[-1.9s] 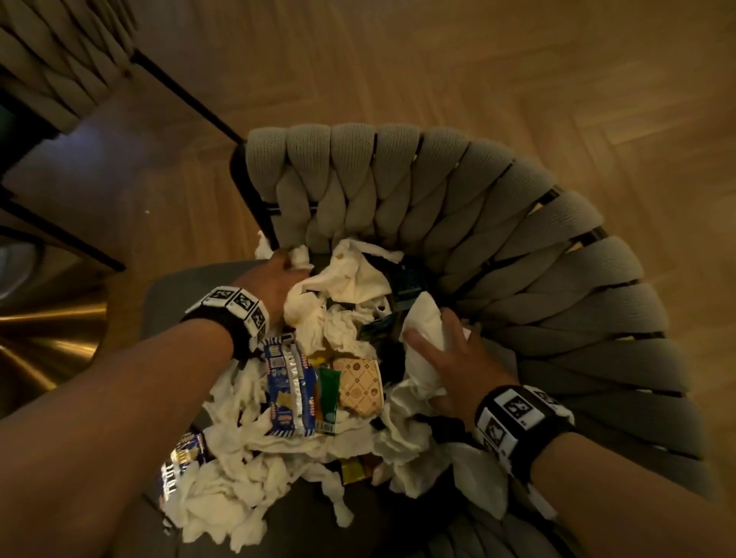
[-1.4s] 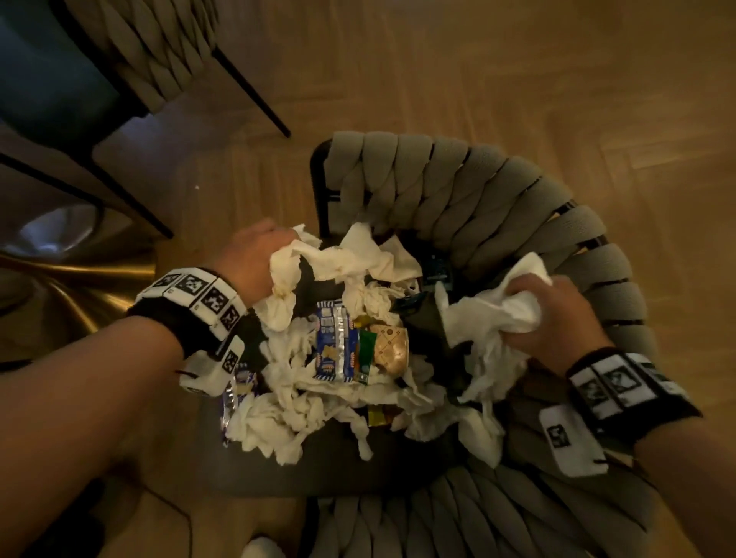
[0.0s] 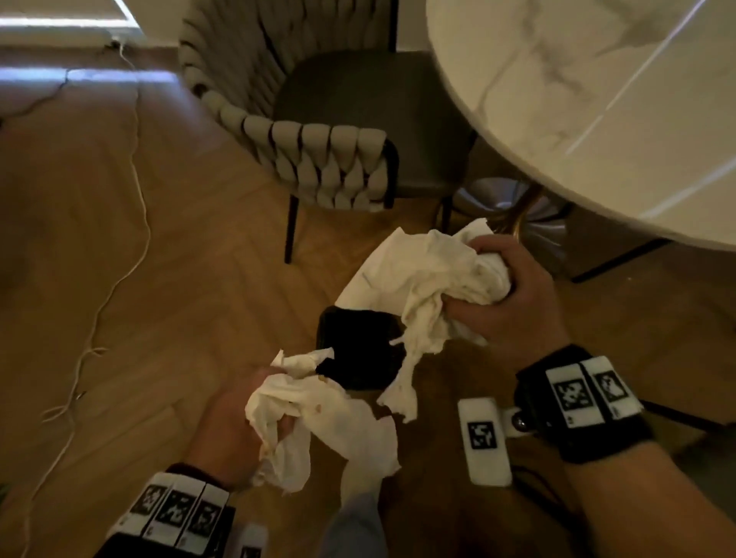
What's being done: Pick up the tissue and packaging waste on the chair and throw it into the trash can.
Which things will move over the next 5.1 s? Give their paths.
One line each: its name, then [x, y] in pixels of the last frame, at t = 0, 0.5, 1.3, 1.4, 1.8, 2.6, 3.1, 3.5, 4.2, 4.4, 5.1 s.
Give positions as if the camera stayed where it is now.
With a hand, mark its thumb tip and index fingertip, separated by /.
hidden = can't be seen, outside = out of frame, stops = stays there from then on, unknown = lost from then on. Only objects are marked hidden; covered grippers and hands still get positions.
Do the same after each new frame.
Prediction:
large white tissue: [423, 282] [353, 345] hidden hidden hidden hidden hidden hidden hidden hidden hidden
stained white tissue: [316, 420] [296, 382] [356, 332] [360, 343] [365, 340] hidden hidden hidden hidden hidden hidden
left hand: [287, 414]/[311, 378] [283, 400]/[294, 369] [355, 357]/[353, 342] [359, 360]/[352, 342] [361, 354]/[347, 341] outside outside outside outside outside outside
right hand: [436, 309]/[463, 256] [350, 357]/[365, 327] [474, 463]/[470, 459] [475, 474]/[473, 469] [467, 461]/[462, 458] outside outside outside outside outside outside

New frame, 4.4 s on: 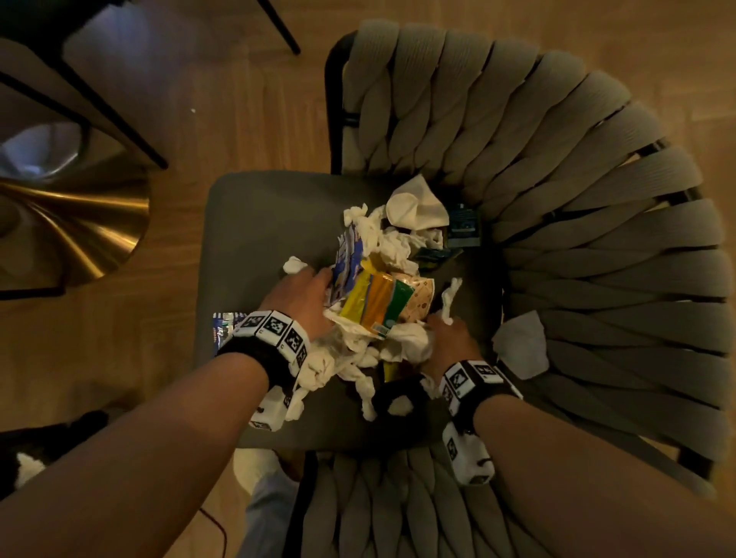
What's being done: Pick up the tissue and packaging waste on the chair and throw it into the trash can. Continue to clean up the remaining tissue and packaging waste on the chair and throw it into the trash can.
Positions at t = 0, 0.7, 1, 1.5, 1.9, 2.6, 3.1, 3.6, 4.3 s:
shredded white tissue bunch: [333, 343] [299, 311] [76, 377] outside outside outside [22, 479] stops
crumpled white tissue with tail: [416, 337] [475, 329] [334, 294] outside outside hidden hidden hidden hidden
left hand: [339, 321]/[331, 283] [286, 338]/[270, 280] outside outside outside outside outside outside [296, 382]/[294, 350]
right hand: [416, 359]/[424, 324] [475, 383]/[490, 313] [316, 397]/[321, 293] outside outside [82, 490]/[96, 476] [90, 520]/[73, 531] outside [452, 327]/[457, 289]

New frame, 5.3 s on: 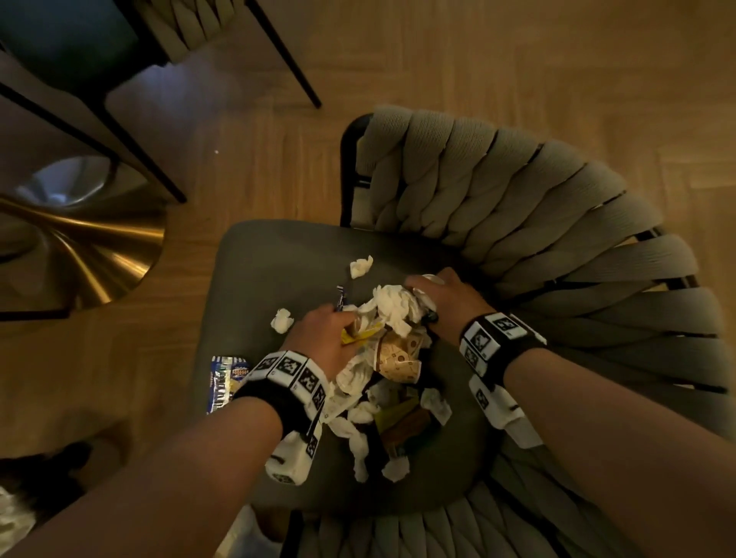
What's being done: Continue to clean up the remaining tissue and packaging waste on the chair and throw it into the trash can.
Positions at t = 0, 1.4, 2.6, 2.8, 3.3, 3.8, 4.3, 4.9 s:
blue snack wrapper: [342, 301] outside outside outside stops
blue snack wrapper: [227, 381] [227, 381] [227, 381] [227, 381] [227, 381] [227, 381] [230, 374] [248, 384]
orange and green wrapper: [360, 334] outside [14, 518] stops
folded white tissue wad: [428, 288] outside hidden hidden hidden hidden hidden hidden
crumpled white tissue clump: [262, 437] [262, 437] [262, 437] [262, 437] [262, 437] [262, 437] [265, 431] [298, 421]
left hand: [363, 346]/[357, 336] outside outside outside outside outside [266, 471]/[252, 372] [287, 450]/[307, 399]
right hand: [429, 325]/[404, 285] outside [67, 541]/[76, 540] outside outside [381, 472]/[383, 459] [480, 430]/[494, 372] [417, 395]/[455, 374]

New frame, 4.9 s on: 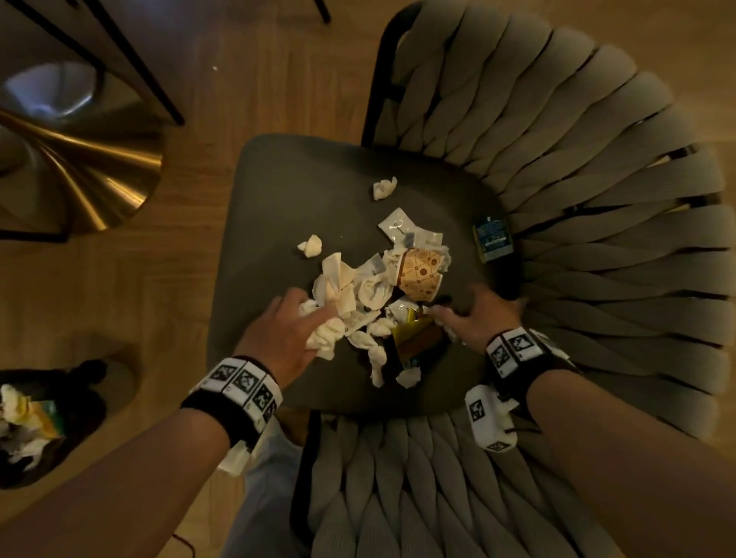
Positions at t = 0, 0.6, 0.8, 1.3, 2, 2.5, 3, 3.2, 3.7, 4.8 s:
blue snack wrapper: [271, 298] [288, 308] hidden hidden hidden hidden [272, 382] [257, 390] outside hidden
orange and green wrapper: [417, 337] [409, 321] [404, 321] [406, 318] [407, 320] [401, 316] [433, 314] [426, 297] [76, 400] [4, 481]
flat white tissue: hidden [480, 315] [481, 315] [478, 310] [420, 284] [401, 294] [428, 279] [414, 247] [117, 308] [52, 416]
crumpled white tissue clump: [322, 330] [368, 312] [368, 306] [370, 300] [340, 297] [330, 300] [307, 296] [283, 304] outside [6, 432]
left hand: [315, 353]/[334, 308] [357, 326]/[373, 269] [351, 319]/[367, 278] [358, 314]/[361, 278] [337, 323]/[326, 290] [327, 320]/[320, 286] [312, 328]/[297, 290] [292, 336]/[275, 294] outside outside
right hand: [436, 309]/[470, 295] [402, 330]/[413, 322] [401, 329]/[418, 309] [401, 328]/[414, 323] [412, 332]/[415, 302] [404, 320]/[407, 298] [428, 319]/[432, 303] [415, 298]/[420, 287] [74, 405]/[80, 405] outside

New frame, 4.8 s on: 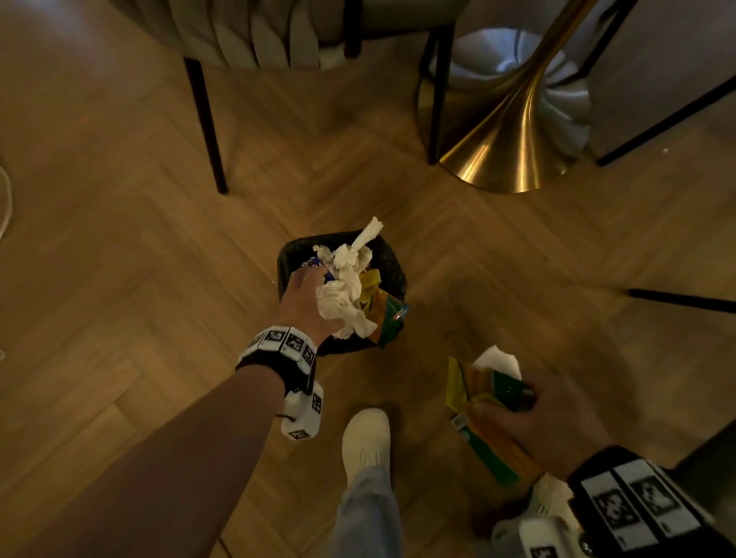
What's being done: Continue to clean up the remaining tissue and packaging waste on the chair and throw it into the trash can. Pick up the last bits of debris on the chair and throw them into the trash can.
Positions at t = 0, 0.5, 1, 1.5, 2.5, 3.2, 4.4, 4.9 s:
blue snack wrapper: hidden [276, 342] [274, 352] [263, 320] [351, 282] [351, 282] hidden hidden
orange and green wrapper: [489, 414] [375, 312] [355, 297] [358, 297] hidden hidden hidden hidden
crumpled white tissue clump: [346, 293] [326, 301] stops
left hand: [344, 322]/[327, 271] [274, 418]/[274, 400] [284, 393]/[261, 377] [259, 329]/[253, 327] [327, 479]/[332, 481] outside outside outside
right hand: [472, 410]/[490, 405] [376, 304]/[383, 300] [340, 293]/[353, 270] [411, 336]/[411, 332] [673, 527]/[655, 516] outside outside outside

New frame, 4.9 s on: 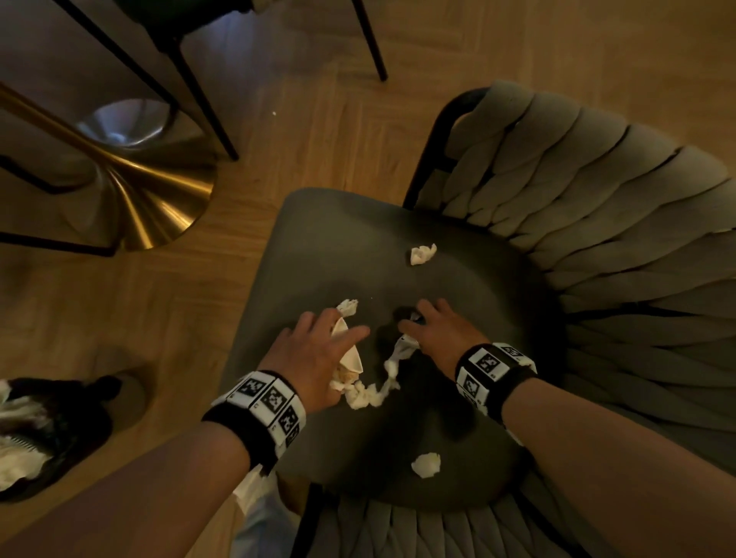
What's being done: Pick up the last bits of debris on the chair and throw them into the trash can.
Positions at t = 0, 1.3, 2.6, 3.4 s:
patterned paper cup: [346, 349] [128, 396] [28, 433] outside
small teal packet: [414, 319] [294, 293] outside hidden
twisted tissue strip: [370, 391] [188, 419] [29, 422] hidden
small white sachets: [406, 343] [326, 299] [61, 459] hidden
left hand: [340, 396]/[366, 325] [153, 451]/[121, 368] [31, 449]/outside outside
right hand: [430, 362]/[398, 325] [319, 299]/[312, 283] [69, 454]/[41, 452] outside

